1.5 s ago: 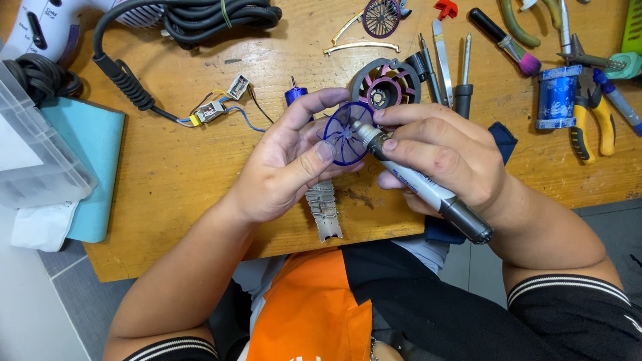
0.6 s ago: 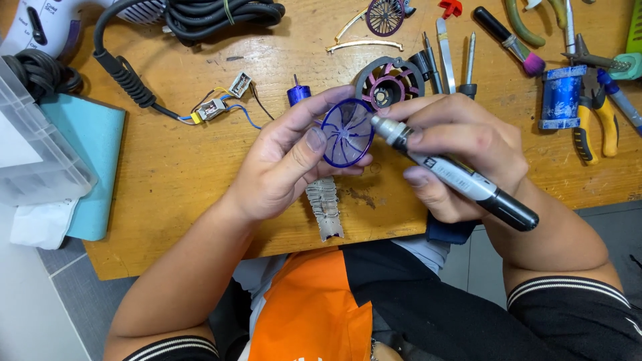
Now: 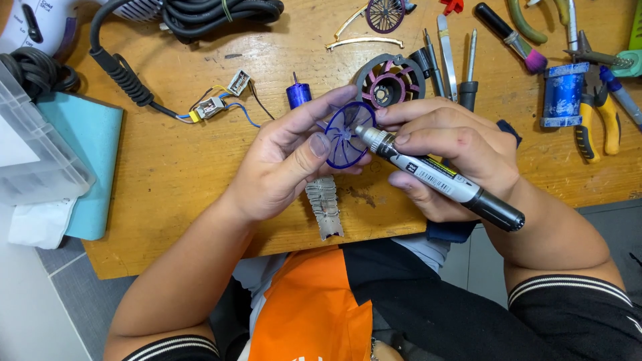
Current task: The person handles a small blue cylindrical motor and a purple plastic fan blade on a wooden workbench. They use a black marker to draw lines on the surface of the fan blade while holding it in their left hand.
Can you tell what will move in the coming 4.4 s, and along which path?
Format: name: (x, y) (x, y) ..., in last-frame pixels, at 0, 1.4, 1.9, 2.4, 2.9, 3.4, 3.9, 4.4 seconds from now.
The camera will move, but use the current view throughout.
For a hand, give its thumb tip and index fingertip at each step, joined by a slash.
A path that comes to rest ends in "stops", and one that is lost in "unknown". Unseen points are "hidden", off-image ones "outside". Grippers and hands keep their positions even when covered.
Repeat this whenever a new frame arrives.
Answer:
black marker with grey label: (439, 178) (440, 181) (442, 181) (447, 182) (455, 178) (452, 180) (451, 181) (455, 176)
right hand: (393, 177)/(402, 145) (393, 184)/(402, 146) (394, 182)/(404, 147) (397, 180)/(407, 144) (404, 172)/(416, 139) (403, 173)/(415, 141) (402, 175)/(412, 145) (402, 174)/(417, 139)

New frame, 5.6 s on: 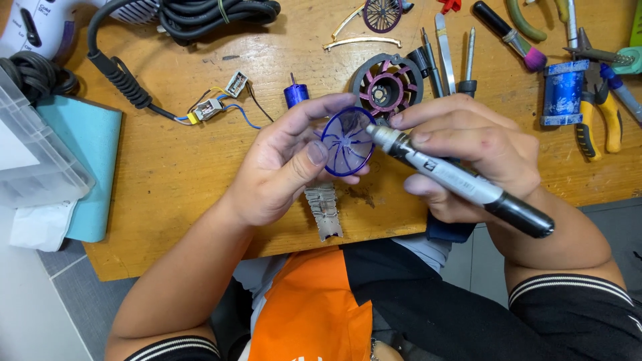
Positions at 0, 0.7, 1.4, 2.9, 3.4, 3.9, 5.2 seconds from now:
black marker with grey label: (458, 180) (460, 175) (434, 172) (432, 180) (464, 165) (448, 173) (467, 171)
left hand: (323, 154)/(348, 101) (345, 180)/(350, 94) (331, 162)/(345, 91) (337, 158)/(349, 95) (334, 160)/(350, 100) (335, 160)/(348, 98) (348, 175)/(341, 120)
right hand: (405, 186)/(420, 146) (418, 183)/(418, 151) (390, 175)/(402, 148) (386, 172)/(390, 142) (418, 164)/(416, 139) (388, 168)/(397, 137) (408, 174)/(419, 133)

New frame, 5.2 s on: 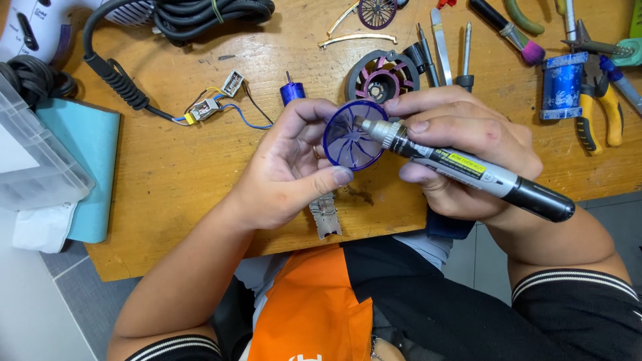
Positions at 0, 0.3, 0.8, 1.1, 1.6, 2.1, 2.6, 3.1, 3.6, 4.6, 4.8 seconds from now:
black marker with grey label: (463, 168) (448, 178) (448, 182) (437, 178) (431, 173) (418, 167) (417, 169) (416, 173) (438, 161) (453, 153) (464, 160)
left hand: (345, 174)/(338, 119) (353, 175)/(328, 73) (360, 178)/(344, 92) (356, 175)/(345, 96) (357, 179)/(345, 95) (358, 176)/(342, 96) (359, 178)/(343, 98) (359, 178)/(343, 99) (362, 182)/(347, 101) (343, 174)/(340, 103) (337, 170)/(348, 100)
right hand: (404, 172)/(415, 131) (394, 185)/(397, 144) (396, 179)/(414, 150) (400, 188)/(410, 146) (398, 184)/(401, 142) (385, 180)/(395, 147) (382, 182)/(394, 148) (381, 185)/(393, 151) (402, 176)/(412, 139) (425, 167)/(438, 124) (428, 162)/(441, 131)

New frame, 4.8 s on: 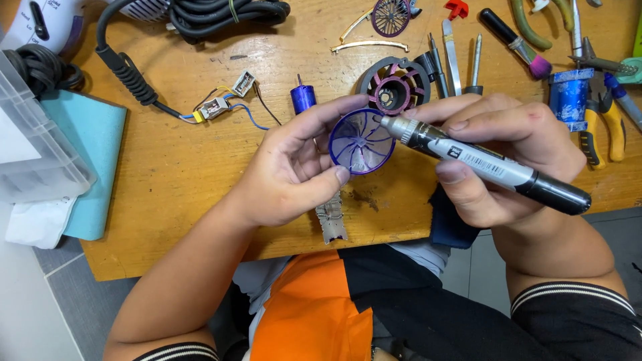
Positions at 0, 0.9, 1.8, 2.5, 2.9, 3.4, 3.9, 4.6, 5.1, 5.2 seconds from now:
black marker with grey label: (481, 162) (458, 171) (455, 173) (458, 166) (460, 174) (461, 172) (464, 170) (466, 170) (477, 166) (469, 169)
right hand: (444, 164)/(458, 133) (415, 170)/(430, 140) (407, 171)/(422, 147) (413, 168)/(427, 139) (412, 172)/(431, 144) (410, 168)/(429, 141) (418, 174)/(432, 143) (420, 171)/(430, 148) (431, 169)/(437, 140) (424, 172)/(434, 144)

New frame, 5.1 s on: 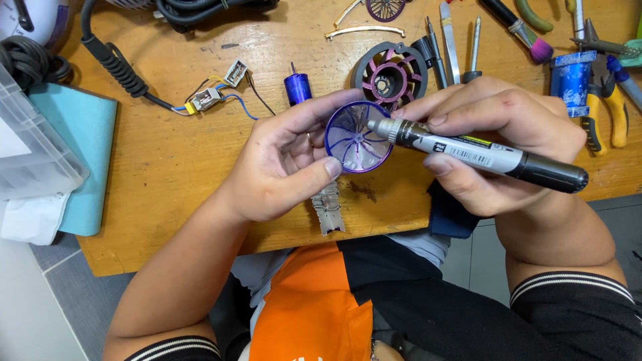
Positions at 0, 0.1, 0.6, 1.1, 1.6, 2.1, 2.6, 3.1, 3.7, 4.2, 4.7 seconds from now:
purple plastic fan blade: (359, 136) (358, 136) (360, 136) (361, 126) (359, 123) (361, 126) (360, 140) (359, 149) (357, 147) (356, 127) (358, 128)
black marker with grey label: (475, 152) (468, 155) (470, 157) (486, 142) (463, 153) (465, 155) (465, 159) (471, 147) (477, 149) (499, 138) (470, 153)
left hand: (341, 166)/(357, 93) (341, 164)/(356, 95) (344, 166)/(358, 96) (350, 167)/(343, 109) (348, 163)/(351, 83) (351, 161)/(354, 83) (348, 170)/(360, 95) (337, 168)/(361, 109) (335, 166)/(357, 105) (339, 163)/(340, 97) (345, 164)/(346, 99)
right hand: (428, 157)/(435, 126) (421, 160)/(431, 131) (422, 157)/(434, 129) (443, 144)/(455, 109) (417, 153)/(432, 121) (413, 154)/(429, 126) (417, 166)/(424, 135) (426, 160)/(420, 127) (429, 160)/(426, 128) (426, 140)/(444, 94) (399, 152)/(421, 112)

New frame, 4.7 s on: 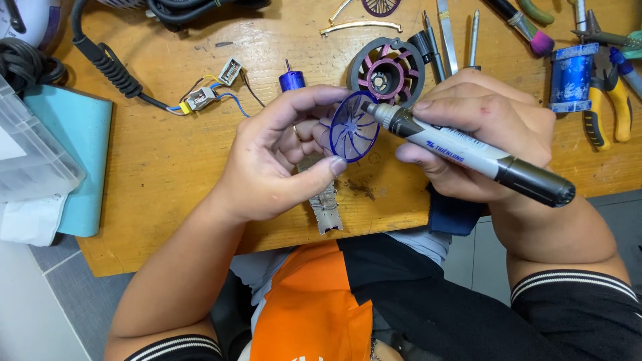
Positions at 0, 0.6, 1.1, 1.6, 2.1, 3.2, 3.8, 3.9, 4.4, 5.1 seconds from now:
purple plastic fan blade: (354, 126) (357, 128) (359, 130) (359, 131) (356, 131) (355, 139) (354, 142) (355, 141) (349, 137) (348, 137)
black marker with grey label: (467, 151) (468, 149) (470, 149) (461, 156) (458, 162) (475, 151) (473, 154) (479, 151) (497, 149) (463, 164)
right hand: (395, 150)/(417, 110) (395, 153)/(412, 111) (392, 158)/(411, 115) (388, 162)/(404, 122) (388, 166)/(401, 129) (399, 155)/(414, 115) (399, 160)/(413, 120) (402, 156)/(418, 115) (427, 149)/(443, 104) (404, 153)/(403, 120)

